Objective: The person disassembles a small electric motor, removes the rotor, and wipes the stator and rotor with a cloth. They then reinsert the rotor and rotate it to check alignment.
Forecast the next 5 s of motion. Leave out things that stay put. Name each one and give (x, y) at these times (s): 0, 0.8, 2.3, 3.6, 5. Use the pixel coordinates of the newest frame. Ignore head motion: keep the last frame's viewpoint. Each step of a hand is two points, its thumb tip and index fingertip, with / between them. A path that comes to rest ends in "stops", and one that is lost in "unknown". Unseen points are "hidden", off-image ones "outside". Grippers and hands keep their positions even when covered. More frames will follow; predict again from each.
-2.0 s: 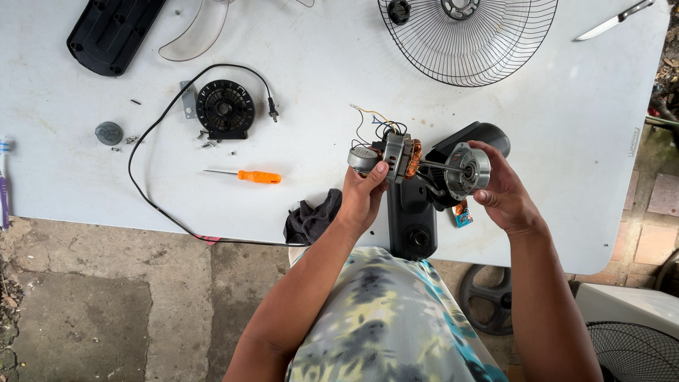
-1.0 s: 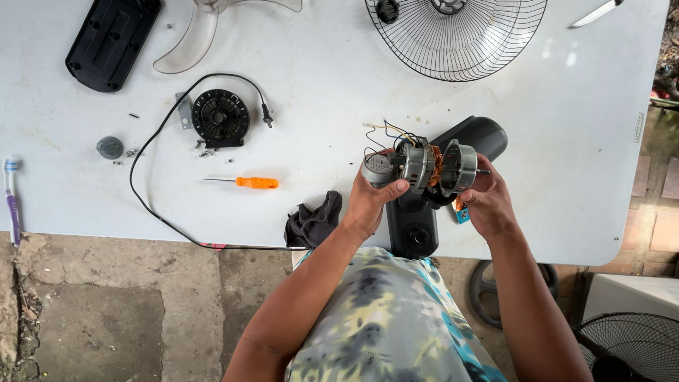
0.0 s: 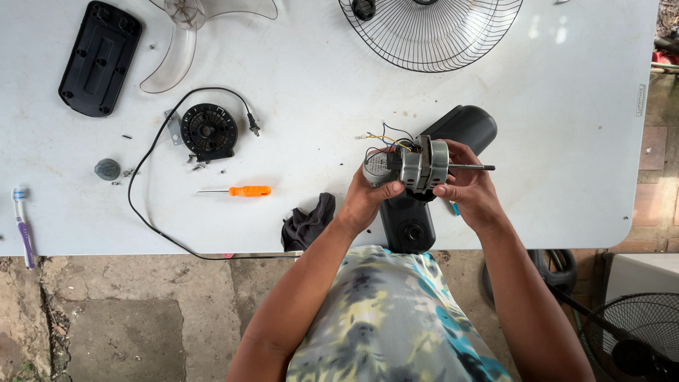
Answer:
electric fan motor on black stand: (414, 167) (413, 168) (435, 149) (442, 147) (447, 147)
left hand: (401, 184)/(397, 152) (404, 186)/(393, 148) (412, 183)/(419, 205) (410, 188)/(418, 214) (429, 193)/(415, 213)
right hand: (433, 192)/(439, 142) (433, 201)/(437, 146) (420, 174)/(458, 140) (435, 170)/(457, 141) (440, 170)/(462, 139)

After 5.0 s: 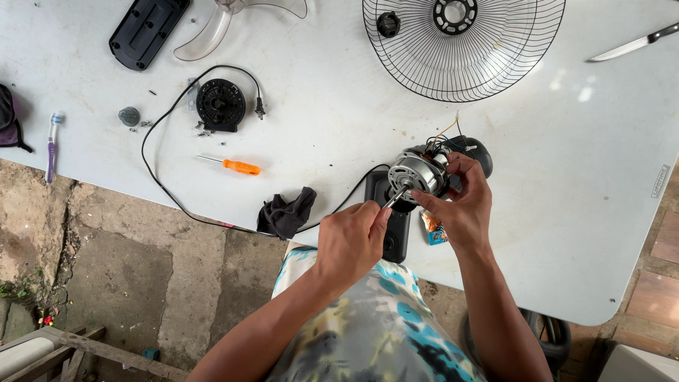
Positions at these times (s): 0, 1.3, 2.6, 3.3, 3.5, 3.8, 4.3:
dark gray cloth: (285, 214) (285, 214) (355, 198) (381, 222) (367, 203) (359, 206) (346, 206)
left hand: (388, 211)/(371, 228) (389, 216)/(378, 232) (349, 216)/(348, 235) (384, 208)/(375, 229) (387, 219)/(369, 226) (379, 204)/(363, 226) (324, 191)/(313, 206)

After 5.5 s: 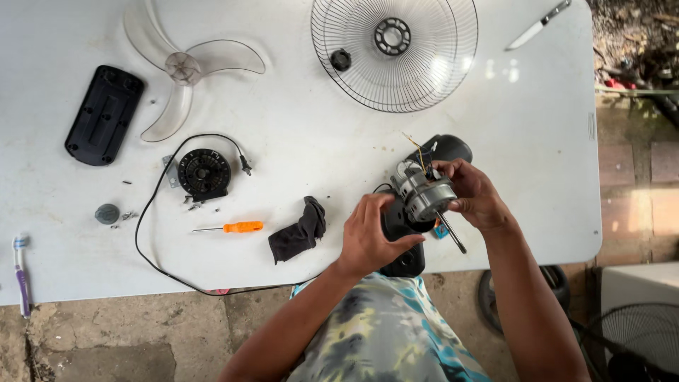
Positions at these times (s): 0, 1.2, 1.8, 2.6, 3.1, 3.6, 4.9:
electric fan motor on black stand: (422, 189) (446, 204) (527, 217) (520, 183) (465, 195) (428, 189) (404, 181)
silver motor end cap: (433, 202) (470, 221) (572, 219) (556, 179) (500, 194) (451, 192) (418, 186)
left hand: (421, 237)/(390, 198) (463, 234)/(442, 214) (428, 290)/(378, 249) (307, 238)/(292, 235) (309, 229)/(307, 236) (315, 232)/(305, 247) (408, 202)/(382, 177)
right hand: (450, 207)/(451, 176) (435, 224)/(474, 195) (563, 249)/(521, 183) (540, 206)/(515, 167) (464, 222)/(487, 165) (414, 207)/(449, 168) (385, 200)/(429, 171)

